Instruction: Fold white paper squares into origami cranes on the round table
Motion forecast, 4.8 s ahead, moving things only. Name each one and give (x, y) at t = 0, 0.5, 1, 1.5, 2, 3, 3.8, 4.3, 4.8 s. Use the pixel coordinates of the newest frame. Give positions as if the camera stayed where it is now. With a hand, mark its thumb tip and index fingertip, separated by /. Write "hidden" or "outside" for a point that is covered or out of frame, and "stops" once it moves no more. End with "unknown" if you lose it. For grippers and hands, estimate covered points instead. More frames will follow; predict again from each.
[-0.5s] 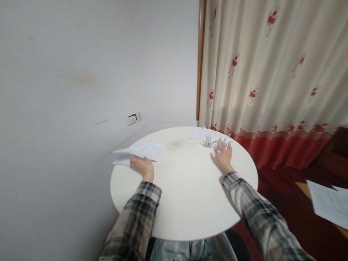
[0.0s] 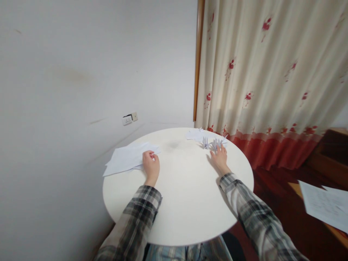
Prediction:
white origami crane paper: (216, 146) (217, 146) (196, 149) (180, 157) (180, 156) (179, 157) (179, 166) (180, 168) (177, 172)
left hand: (154, 156)/(154, 153) (169, 162)/(173, 161) (179, 162)/(181, 162) (181, 162)/(180, 156) (179, 159)/(179, 154) (178, 157)/(176, 154) (168, 151)/(173, 152) (170, 153)/(170, 155) (171, 153)/(172, 154)
right hand: (212, 151)/(216, 146) (216, 148)/(216, 145) (200, 150)/(198, 148) (180, 162)/(186, 147) (182, 160)/(188, 147) (183, 159)/(183, 149) (181, 167)/(176, 163) (182, 169)/(178, 166) (180, 172)/(178, 168)

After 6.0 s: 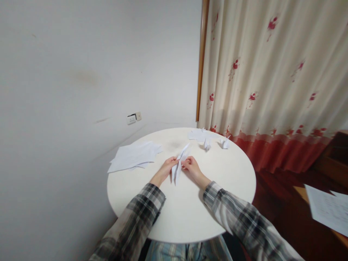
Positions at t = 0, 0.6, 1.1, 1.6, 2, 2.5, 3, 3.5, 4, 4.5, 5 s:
white origami crane paper: (179, 162) (179, 160) (181, 162) (181, 162) (186, 158) (188, 157) (191, 156) (183, 160) (182, 160) stops
right hand: (181, 161)/(186, 161) (181, 161)/(182, 160) (186, 160)/(188, 158) (186, 160)/(186, 160) (191, 157)/(190, 157) (193, 156)/(192, 155) (198, 154)/(196, 153) (188, 158)/(185, 157) (186, 158)/(183, 158) (187, 158)/(185, 157) (181, 163)/(185, 161)

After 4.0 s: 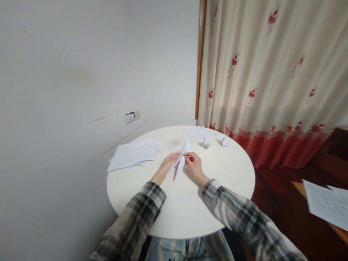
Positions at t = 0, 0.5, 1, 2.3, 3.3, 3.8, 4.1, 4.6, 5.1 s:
right hand: (186, 156)/(183, 156) (186, 156)/(185, 155) (181, 161)/(184, 158) (188, 158)/(191, 156) (187, 157)/(188, 157) (184, 159)/(187, 157) (184, 158)/(190, 159) (188, 153)/(189, 155) (180, 161)/(181, 158)

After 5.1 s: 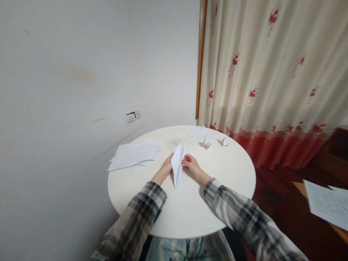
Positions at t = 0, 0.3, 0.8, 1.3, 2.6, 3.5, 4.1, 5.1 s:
left hand: (181, 159)/(180, 155) (180, 156)/(181, 155) (181, 158)/(180, 153) (182, 161)/(181, 155) (179, 158)/(180, 153) (180, 157)/(179, 155) (180, 157)/(179, 155) (176, 153)/(178, 155)
right hand: (180, 161)/(182, 158) (183, 161)/(185, 157) (186, 157)/(189, 155) (186, 158)/(186, 155) (186, 160)/(184, 155) (183, 158)/(186, 151) (183, 161)/(182, 155) (184, 159)/(183, 154)

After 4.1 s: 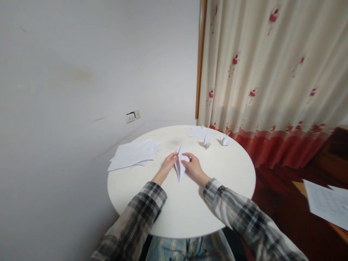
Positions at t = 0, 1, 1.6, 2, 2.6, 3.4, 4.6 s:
left hand: (180, 157)/(179, 155) (176, 153)/(178, 155) (181, 161)/(178, 151) (178, 160)/(176, 151) (178, 156)/(177, 152) (171, 155)/(170, 154) (180, 161)/(179, 156)
right hand: (183, 161)/(182, 155) (184, 159)/(183, 154) (182, 160)/(181, 154) (184, 156)/(182, 152) (185, 155)/(180, 155) (189, 154)/(185, 153) (195, 149)/(188, 151)

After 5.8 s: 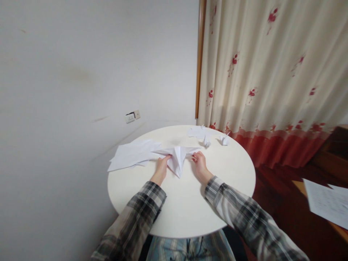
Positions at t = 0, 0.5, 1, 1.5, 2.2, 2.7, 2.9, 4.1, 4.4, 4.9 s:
white origami crane paper: (178, 157) (177, 155) (173, 154) (173, 156) (180, 159) (181, 159) (182, 159) (186, 166) stops
left hand: (171, 155)/(170, 153) (172, 155)/(169, 151) (168, 155)/(164, 152) (166, 155)/(164, 152) (173, 157)/(173, 156) (168, 156)/(160, 143) (175, 155)/(176, 150) (178, 163)/(180, 158) (179, 164)/(179, 158) (176, 162)/(168, 156)
right hand: (194, 154)/(195, 155) (197, 151)/(197, 154) (196, 151)/(198, 153) (187, 161)/(182, 161) (188, 159)/(183, 158) (183, 165)/(183, 165) (183, 164)/(183, 164) (179, 167)/(179, 158) (192, 158)/(194, 152) (207, 154)/(207, 153)

